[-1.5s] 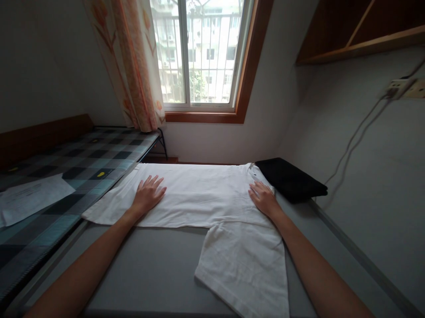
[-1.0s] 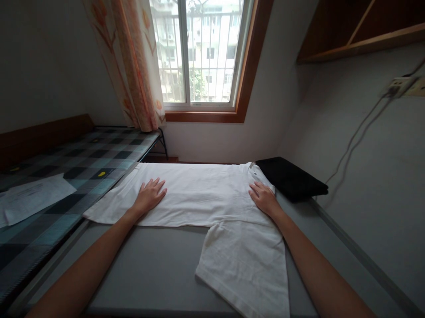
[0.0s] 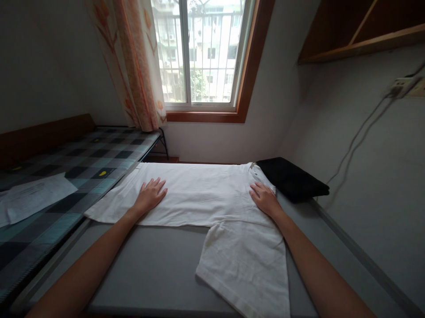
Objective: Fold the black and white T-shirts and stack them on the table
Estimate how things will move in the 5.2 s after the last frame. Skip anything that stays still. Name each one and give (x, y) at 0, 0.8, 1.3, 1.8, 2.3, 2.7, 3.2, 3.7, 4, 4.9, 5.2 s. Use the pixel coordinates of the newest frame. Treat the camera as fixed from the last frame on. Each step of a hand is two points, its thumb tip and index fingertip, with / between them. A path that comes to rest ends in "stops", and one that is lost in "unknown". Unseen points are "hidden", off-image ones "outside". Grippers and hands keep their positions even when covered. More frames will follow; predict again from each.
right hand: (251, 191)/(249, 187) (247, 192)/(247, 186) (251, 189)/(248, 186) (250, 191)/(247, 187) (251, 191)/(248, 187) (251, 192)/(248, 187) (251, 192)/(248, 187) (261, 185)/(256, 193) (261, 188)/(258, 193) (256, 188)/(254, 193) (255, 189)/(253, 192)

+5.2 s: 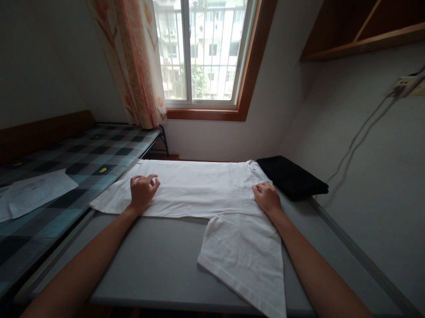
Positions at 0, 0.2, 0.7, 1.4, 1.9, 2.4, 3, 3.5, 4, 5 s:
left hand: (157, 180)/(158, 179) (157, 180)/(158, 179) (157, 181)/(159, 180) (158, 181)/(159, 181) (159, 181)/(160, 181) (160, 182)/(160, 182) (165, 186)/(167, 185) unknown
right hand: (255, 187)/(253, 190) (255, 187)/(253, 190) (259, 186)/(254, 184) (258, 186)/(256, 187) (259, 187)/(255, 187) (256, 186)/(254, 184) (259, 187)/(256, 187) (247, 192)/(250, 185) (247, 187)/(248, 181) (254, 189)/(252, 187)

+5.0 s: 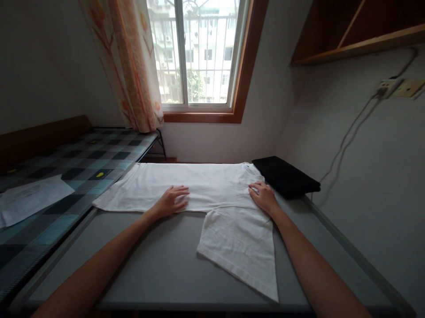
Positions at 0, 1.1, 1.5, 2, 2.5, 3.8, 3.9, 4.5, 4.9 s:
left hand: (187, 202)/(190, 195) (207, 186)/(207, 175) (211, 191)/(212, 186) (214, 192)/(212, 183) (207, 189)/(208, 181) (210, 205)/(212, 197) (207, 208)/(213, 199) (204, 203)/(204, 204) (218, 203)/(223, 201)
right hand: (250, 189)/(249, 187) (269, 175)/(259, 181) (248, 189)/(246, 187) (242, 186)/(241, 183) unknown

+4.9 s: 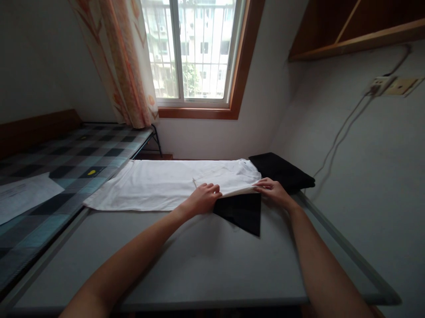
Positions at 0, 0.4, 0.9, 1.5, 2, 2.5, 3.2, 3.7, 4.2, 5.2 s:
left hand: (215, 200)/(220, 198) (219, 202)/(215, 204) (202, 185)/(203, 179) (201, 183)/(204, 181) (199, 182)/(200, 180) (207, 195)/(203, 192) (204, 206)/(210, 198) (200, 183)/(201, 178) (195, 181)/(200, 179) (211, 191)/(213, 185)
right hand: (254, 188)/(252, 187) (248, 190)/(246, 191) (221, 199)/(220, 202) (222, 197)/(221, 201) (221, 200)/(214, 195) (250, 187)/(257, 194) (252, 188)/(254, 190) (253, 181)/(253, 182) (254, 185)/(254, 185) (230, 175)/(231, 175)

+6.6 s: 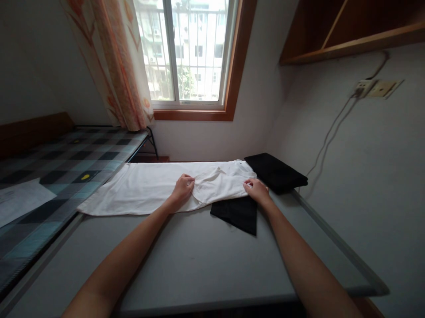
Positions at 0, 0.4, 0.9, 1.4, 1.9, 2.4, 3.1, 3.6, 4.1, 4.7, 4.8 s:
left hand: (193, 182)/(197, 182) (190, 182)/(194, 182) (196, 182)/(194, 176) (205, 176)/(207, 169) (205, 174)/(209, 173) (210, 194)/(212, 186) (211, 195)/(213, 188) (216, 206)/(222, 197) stops
right hand: (245, 185)/(245, 184) (247, 186)/(247, 187) (247, 188)/(246, 187) (247, 188)/(245, 187) (248, 187)/(246, 187) (247, 182)/(244, 182) (250, 189)/(247, 186) (256, 196)/(254, 195) (229, 190)/(231, 194) (248, 189)/(250, 191) (251, 193)/(252, 194)

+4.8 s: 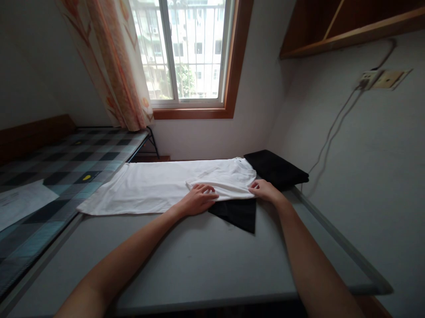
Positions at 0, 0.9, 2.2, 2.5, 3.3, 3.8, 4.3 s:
white T-shirt with a black sleeve: (186, 185) (186, 184) (187, 184) (186, 184) (187, 187) (186, 192) (186, 194)
left hand: (214, 202)/(220, 198) (214, 201)/(220, 198) (181, 179)/(176, 172) (181, 180)/(176, 172) (179, 185)/(174, 175) (178, 193)/(173, 182) (167, 202)/(165, 188)
right hand: (250, 190)/(252, 191) (218, 187)/(221, 193) (239, 183)/(241, 182) (239, 183)/(240, 184) (241, 185)/(241, 188) (245, 192)/(245, 195) (248, 197)/(248, 196)

